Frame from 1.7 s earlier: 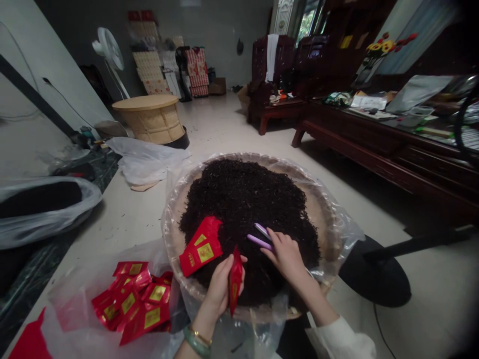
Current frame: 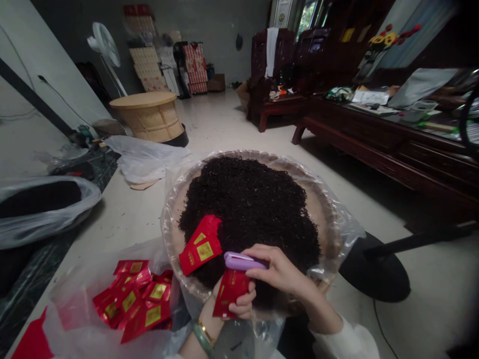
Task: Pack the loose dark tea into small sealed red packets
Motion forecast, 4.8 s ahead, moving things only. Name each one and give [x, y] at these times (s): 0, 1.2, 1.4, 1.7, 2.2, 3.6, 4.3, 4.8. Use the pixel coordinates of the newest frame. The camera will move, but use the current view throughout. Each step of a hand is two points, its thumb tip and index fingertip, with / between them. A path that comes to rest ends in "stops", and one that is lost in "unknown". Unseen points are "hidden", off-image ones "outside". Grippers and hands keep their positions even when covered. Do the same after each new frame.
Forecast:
purple mini heat sealer: [250, 262] [275, 236] [293, 233] stops
red tea packet with gold label: [231, 291] [243, 280] [245, 280] [246, 285] [170, 268] [146, 318] stops
red tea packet with gold label: [200, 254] [200, 254] [200, 254] [200, 254] hidden [239, 264] [239, 281] [242, 286]
left hand: [242, 272]/[250, 291] [239, 257]/[237, 260] [241, 258]/[238, 259] [242, 259]/[244, 266] [215, 256]/[214, 244] [233, 276]/[237, 254] [230, 257]/[242, 262] [234, 259]/[237, 264]
right hand: [242, 272]/[237, 263] [269, 240]/[270, 226] [253, 255]/[251, 254] [246, 263]/[247, 271] [225, 268]/[214, 256] [245, 260]/[242, 230] [246, 264]/[237, 264] [247, 265]/[239, 265]

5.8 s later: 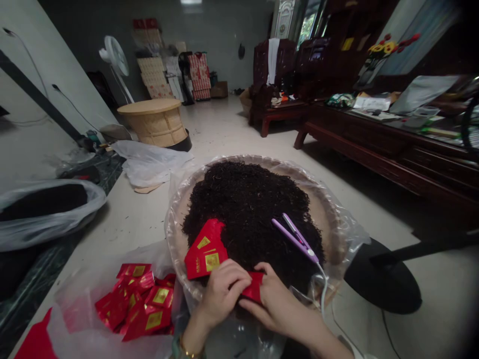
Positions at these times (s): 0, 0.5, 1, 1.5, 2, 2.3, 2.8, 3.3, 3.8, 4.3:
red tea packet with gold label: [251, 285] [249, 284] [245, 273] [223, 263] stops
left hand: [247, 276]/[252, 286] [240, 277]/[245, 265] [237, 277]/[243, 257] [230, 264]/[220, 249] stops
right hand: [239, 299]/[242, 303] [248, 286]/[236, 297] [252, 268]/[238, 284] [250, 254]/[259, 224] [228, 257]/[228, 223] [225, 269]/[226, 248] [240, 274]/[234, 257] [248, 261]/[248, 231] [250, 308]/[233, 284] [252, 281]/[243, 246]

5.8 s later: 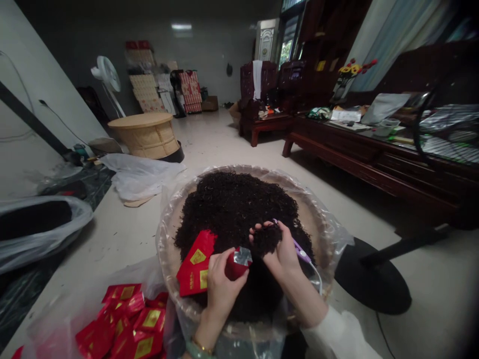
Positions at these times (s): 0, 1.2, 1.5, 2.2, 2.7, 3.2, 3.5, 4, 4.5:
red tea packet with gold label: [238, 263] [238, 260] [229, 260] [233, 274] [237, 271] [234, 271] [237, 268] [242, 286] [245, 286]
left hand: [239, 268]/[233, 250] [243, 262]/[232, 243] [237, 259]/[223, 241] [236, 268]/[232, 260] [238, 267]/[233, 256] [238, 267]/[228, 253] [246, 275]/[229, 250] [249, 289]/[247, 269] [253, 282]/[242, 276]
right hand: [273, 220]/[267, 227] [249, 258]/[241, 242] [258, 272]/[251, 237] [266, 284]/[254, 268] [249, 259]/[241, 246] [259, 245]/[252, 241] [245, 276]/[242, 273] [255, 260]/[255, 264] [241, 269]/[246, 268]

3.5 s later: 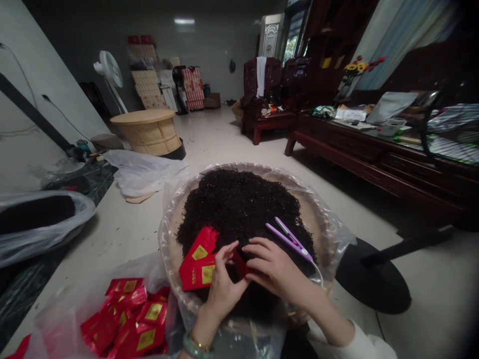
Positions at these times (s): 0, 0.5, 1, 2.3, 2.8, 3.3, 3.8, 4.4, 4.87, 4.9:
purple mini heat sealer: [290, 240] [290, 240] [290, 240] [290, 240] [290, 240] [291, 237] [269, 247] [255, 262] stops
red tea packet with gold label: [239, 265] [244, 283] [247, 282] [247, 288] [249, 290] [249, 287] [245, 285] [246, 290] stops
left hand: [248, 272]/[231, 247] [251, 285]/[249, 266] [255, 279]/[244, 273] [243, 265]/[241, 273] [263, 285]/[254, 275] [261, 283]/[254, 276] [258, 279]/[251, 273] [247, 267]/[244, 257] [242, 260]/[244, 257] [242, 260]/[244, 257]
right hand: [247, 273]/[244, 270] [258, 257]/[257, 261] [243, 266]/[248, 266] [244, 268]/[253, 274] [239, 262]/[244, 268] [261, 235]/[267, 226] [262, 257]/[258, 238] [248, 270]/[246, 268] stops

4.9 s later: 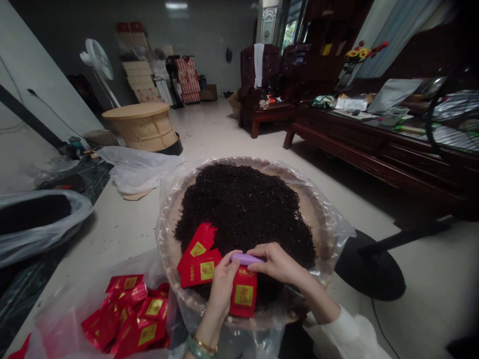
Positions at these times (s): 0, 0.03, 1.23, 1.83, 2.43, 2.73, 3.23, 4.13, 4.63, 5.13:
purple mini heat sealer: [252, 260] [252, 260] [252, 261] [268, 241] [276, 245] stops
red tea packet with gold label: [243, 290] [243, 290] [245, 291] [243, 285] [244, 291] [243, 293] [140, 340] stops
red tea packet with gold label: [201, 270] [201, 270] [201, 270] [201, 270] [201, 270] [201, 270] [209, 270] [224, 270] [238, 286] [233, 282]
left hand: [240, 257]/[242, 253] [240, 257]/[242, 253] [256, 277]/[250, 267] [254, 275]/[249, 267] [245, 262]/[244, 268] [238, 261]/[247, 265] [215, 276]/[214, 259] [218, 259]/[205, 243] [234, 268]/[226, 248] [234, 270]/[238, 275]
right hand: [246, 268]/[244, 266] [246, 268]/[244, 267] [246, 269]/[244, 266] [259, 249]/[257, 235] [244, 265]/[248, 277] [248, 266]/[250, 277] [220, 255]/[213, 248] [235, 268]/[234, 256] [237, 265]/[233, 263] [239, 285]/[241, 294]

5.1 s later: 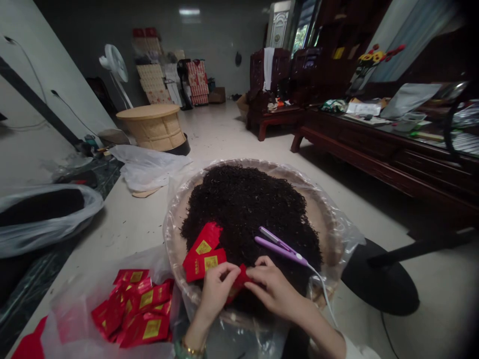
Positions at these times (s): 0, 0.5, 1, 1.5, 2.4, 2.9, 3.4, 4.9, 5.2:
red tea packet with gold label: [238, 280] [245, 278] [251, 280] [244, 278] [244, 287] [244, 283] [228, 274] [224, 266] [236, 263]
left hand: [239, 269]/[243, 275] [235, 265]/[243, 263] [242, 287]/[251, 263] [233, 285]/[231, 264] [226, 299]/[240, 273] [235, 290]/[241, 266] [230, 278]/[221, 261] [230, 268]/[218, 254] [239, 265]/[231, 249]
right hand: [244, 284]/[246, 293] [245, 285]/[238, 294] [250, 270]/[247, 291] [256, 264]/[242, 276] [246, 283]/[243, 291] [240, 284]/[235, 290] [262, 256]/[259, 240] [248, 252]/[248, 251] [275, 226]/[268, 226]

